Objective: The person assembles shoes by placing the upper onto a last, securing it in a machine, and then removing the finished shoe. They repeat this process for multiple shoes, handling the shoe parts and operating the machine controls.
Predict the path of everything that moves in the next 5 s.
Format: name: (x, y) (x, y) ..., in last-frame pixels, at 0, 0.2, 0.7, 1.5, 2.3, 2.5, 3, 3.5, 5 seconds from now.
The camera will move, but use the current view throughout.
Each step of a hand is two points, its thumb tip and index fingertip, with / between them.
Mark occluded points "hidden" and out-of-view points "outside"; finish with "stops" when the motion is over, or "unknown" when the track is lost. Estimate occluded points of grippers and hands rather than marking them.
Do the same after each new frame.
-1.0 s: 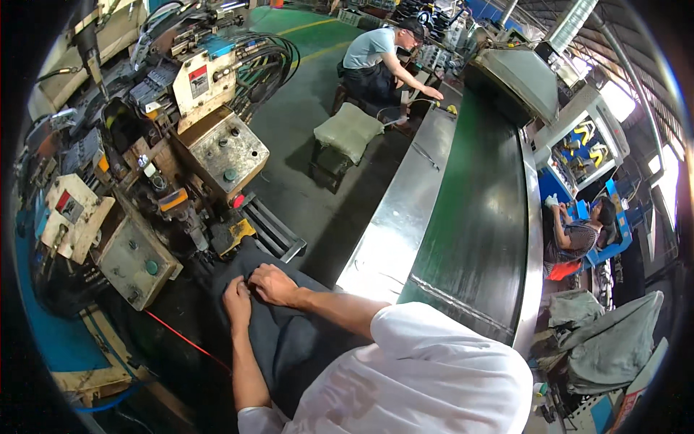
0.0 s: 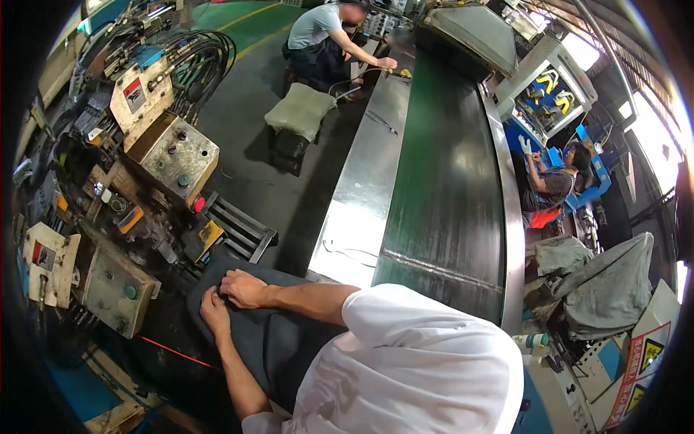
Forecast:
right hand: (229, 301)/(226, 296) (230, 299)/(224, 294) (231, 298)/(225, 292) (232, 297)/(226, 292) (230, 294)/(226, 289) (229, 295)/(225, 289) (231, 297)/(227, 292) (236, 290)/(228, 285) (235, 272)/(234, 275)

